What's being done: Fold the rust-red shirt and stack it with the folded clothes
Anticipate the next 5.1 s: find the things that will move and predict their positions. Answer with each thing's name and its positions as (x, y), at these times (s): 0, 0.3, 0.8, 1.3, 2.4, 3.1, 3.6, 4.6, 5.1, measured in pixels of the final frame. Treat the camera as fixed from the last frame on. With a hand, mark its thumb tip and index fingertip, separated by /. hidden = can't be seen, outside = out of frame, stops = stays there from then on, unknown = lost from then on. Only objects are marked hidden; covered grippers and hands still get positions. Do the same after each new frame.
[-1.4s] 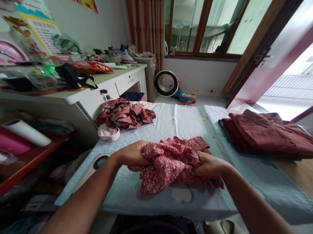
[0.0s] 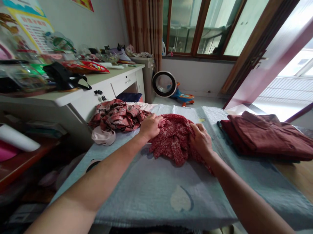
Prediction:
red floral shirt: (175, 138) (176, 135) (177, 135) (175, 137) (180, 145) (179, 147) (177, 147) (177, 147) (176, 150)
left hand: (157, 128)/(163, 118) (162, 128)/(163, 118) (160, 142)/(160, 143) (141, 136)/(137, 130) (162, 156)/(169, 148) (182, 187)/(182, 189) (196, 180)/(196, 163) (181, 180)/(191, 183) (169, 136)/(173, 137)
right hand: (191, 134)/(188, 124) (187, 133)/(191, 122) (199, 153)/(198, 142) unknown

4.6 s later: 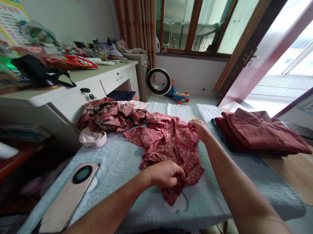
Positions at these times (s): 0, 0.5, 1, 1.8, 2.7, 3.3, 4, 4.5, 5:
left hand: (176, 181)/(186, 183) (164, 136)/(168, 136) unknown
right hand: (190, 123)/(189, 126) (177, 131)/(177, 126) (193, 125)/(193, 122) (187, 126)/(186, 128) (197, 127)/(198, 126) (193, 134)/(192, 135) (194, 111)/(194, 111) (188, 145)/(187, 145) (190, 154)/(189, 156)

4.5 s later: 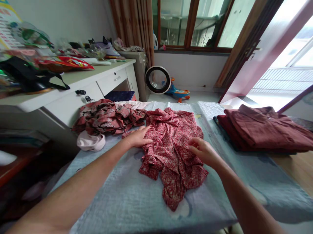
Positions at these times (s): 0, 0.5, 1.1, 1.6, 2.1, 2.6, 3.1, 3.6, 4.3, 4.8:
red floral shirt: (172, 150) (172, 149) (171, 146) (171, 148) (171, 151) (168, 154) (168, 155) (173, 160) (169, 154) (167, 152)
left hand: (152, 142)/(151, 129) (149, 135)/(150, 136) (148, 169)/(154, 155) (151, 183)/(155, 175) (146, 184)/(152, 182) (141, 185)/(141, 189) (154, 215)/(154, 214) (178, 198)/(172, 173) (163, 160)/(169, 148) (146, 164)/(154, 156)
right hand: (189, 146)/(188, 146) (192, 156)/(191, 158) (193, 167)/(191, 162) (185, 166)/(180, 156) (198, 174)/(190, 165) (180, 177)/(181, 181) (177, 177)/(175, 182) (185, 208)/(166, 184) (166, 149)/(162, 149) (166, 147)/(164, 146)

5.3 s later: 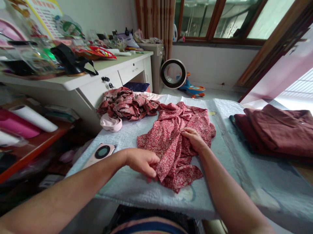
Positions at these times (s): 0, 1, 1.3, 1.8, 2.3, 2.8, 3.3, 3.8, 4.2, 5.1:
left hand: (154, 178)/(157, 181) (173, 140)/(172, 139) (166, 126)/(165, 126) (174, 133)/(174, 132) (174, 134)/(175, 133) (174, 135)/(174, 134) (177, 137)/(174, 136) (173, 136)/(174, 135) (173, 135)/(171, 132) (174, 135)/(172, 132)
right hand: (182, 133)/(181, 133) (176, 136)/(175, 135) (177, 138)/(176, 136) (176, 136)/(173, 135) (176, 135)/(174, 133) (175, 134)/(174, 135) (175, 136)/(174, 135) (174, 135)/(173, 136) (175, 133)/(177, 129) (173, 135)/(174, 136)

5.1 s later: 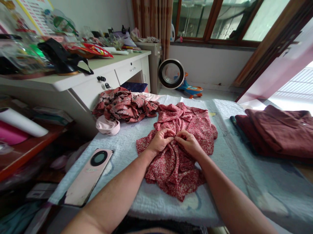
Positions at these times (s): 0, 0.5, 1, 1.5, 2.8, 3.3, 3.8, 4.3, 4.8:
left hand: (176, 138)/(174, 135) (177, 142)/(178, 138) (175, 141)/(174, 140) (173, 142)/(176, 137) (171, 143)/(175, 138) (171, 143)/(175, 140) (171, 144)/(173, 145) stops
right hand: (175, 138)/(176, 139) (178, 140)/(176, 138) (179, 142)/(176, 141) (184, 137)/(180, 134) (187, 137)/(185, 136) (187, 135)/(183, 134) (185, 138)/(182, 137) stops

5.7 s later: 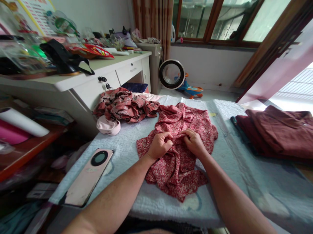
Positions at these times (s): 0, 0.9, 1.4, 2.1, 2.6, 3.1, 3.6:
left hand: (170, 141)/(172, 143) (170, 140)/(172, 141) (168, 138)/(169, 140) (164, 136)/(165, 137) (166, 137)/(167, 139) (172, 146)/(170, 147) (178, 145)/(172, 149)
right hand: (185, 137)/(180, 136) (180, 137)/(178, 139) (181, 135)/(179, 137) (185, 133)/(181, 134) (188, 135)/(184, 134) (192, 133)/(189, 131) (187, 135)/(185, 135)

